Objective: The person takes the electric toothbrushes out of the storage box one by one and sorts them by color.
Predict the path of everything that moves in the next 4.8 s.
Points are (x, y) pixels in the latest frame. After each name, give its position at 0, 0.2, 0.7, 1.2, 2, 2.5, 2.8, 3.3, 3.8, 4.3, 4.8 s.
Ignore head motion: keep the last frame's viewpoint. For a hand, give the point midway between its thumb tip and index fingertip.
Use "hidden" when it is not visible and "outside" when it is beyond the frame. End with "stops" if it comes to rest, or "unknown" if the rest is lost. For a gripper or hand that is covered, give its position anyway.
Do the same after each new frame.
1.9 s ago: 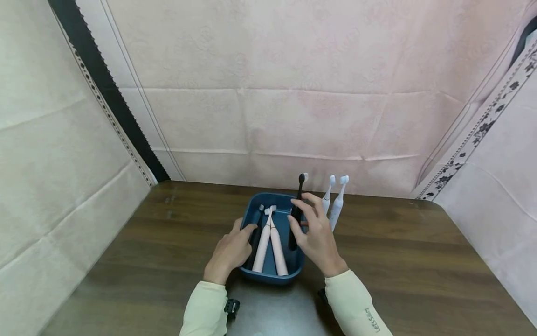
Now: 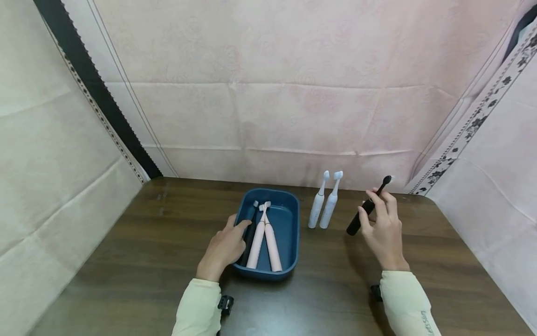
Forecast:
right hand: (362, 200) (357, 198) (357, 195) (356, 198) (350, 207) (350, 205) (353, 204) (358, 208) (365, 214) (355, 211) (316, 212)

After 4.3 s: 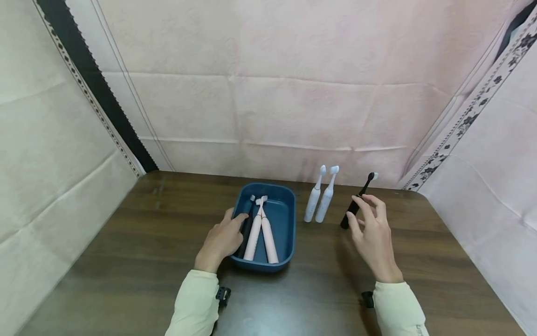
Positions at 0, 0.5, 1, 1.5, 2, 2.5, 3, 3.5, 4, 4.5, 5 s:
right hand: (350, 206) (313, 207) (274, 188) (259, 193) (248, 214) (244, 220) (243, 220) (244, 221) (245, 215) (246, 217) (245, 224)

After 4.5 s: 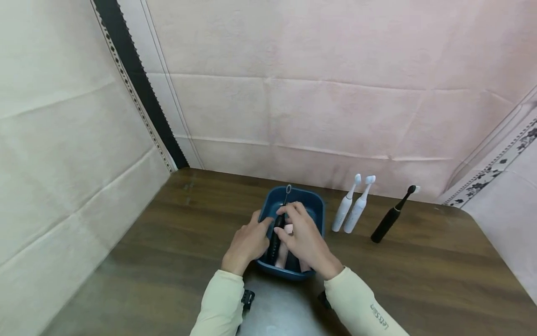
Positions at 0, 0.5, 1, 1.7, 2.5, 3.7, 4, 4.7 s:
black electric toothbrush: (278, 229) (278, 230) (298, 221) (372, 217) (447, 225) (412, 213) (410, 214) (407, 215)
right hand: (273, 221) (272, 228) (294, 217) (369, 215) (444, 222) (409, 209) (407, 208) (404, 210)

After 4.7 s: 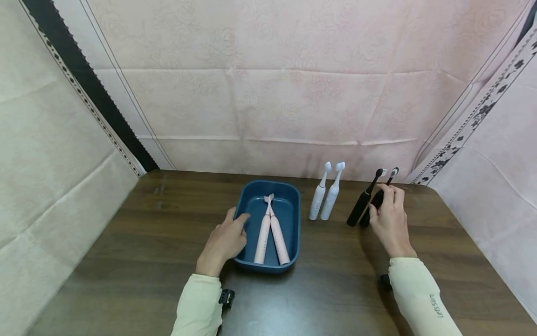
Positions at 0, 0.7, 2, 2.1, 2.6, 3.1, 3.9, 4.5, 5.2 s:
right hand: (374, 195) (374, 197) (376, 217) (367, 214) (303, 205) (276, 199) (264, 227) stops

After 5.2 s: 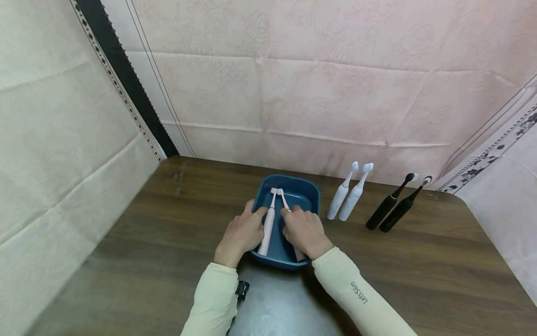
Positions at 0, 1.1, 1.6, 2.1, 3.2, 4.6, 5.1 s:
pink electric toothbrush: (292, 227) (298, 202) (316, 199) (368, 202) (370, 212) (358, 222) (358, 222)
right hand: (283, 221) (291, 196) (310, 197) (360, 199) (364, 210) (350, 218) (348, 219)

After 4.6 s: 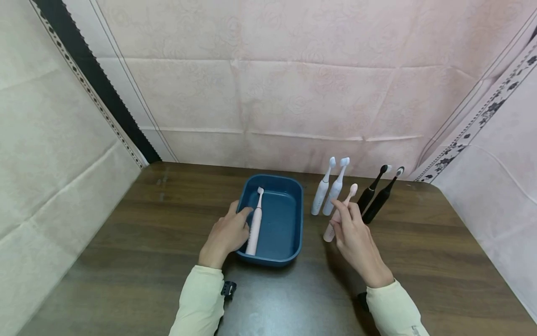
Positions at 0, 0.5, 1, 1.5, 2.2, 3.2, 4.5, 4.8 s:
right hand: (331, 213) (329, 214) (331, 216) (337, 221) (344, 230) (290, 226) (250, 210) (248, 211)

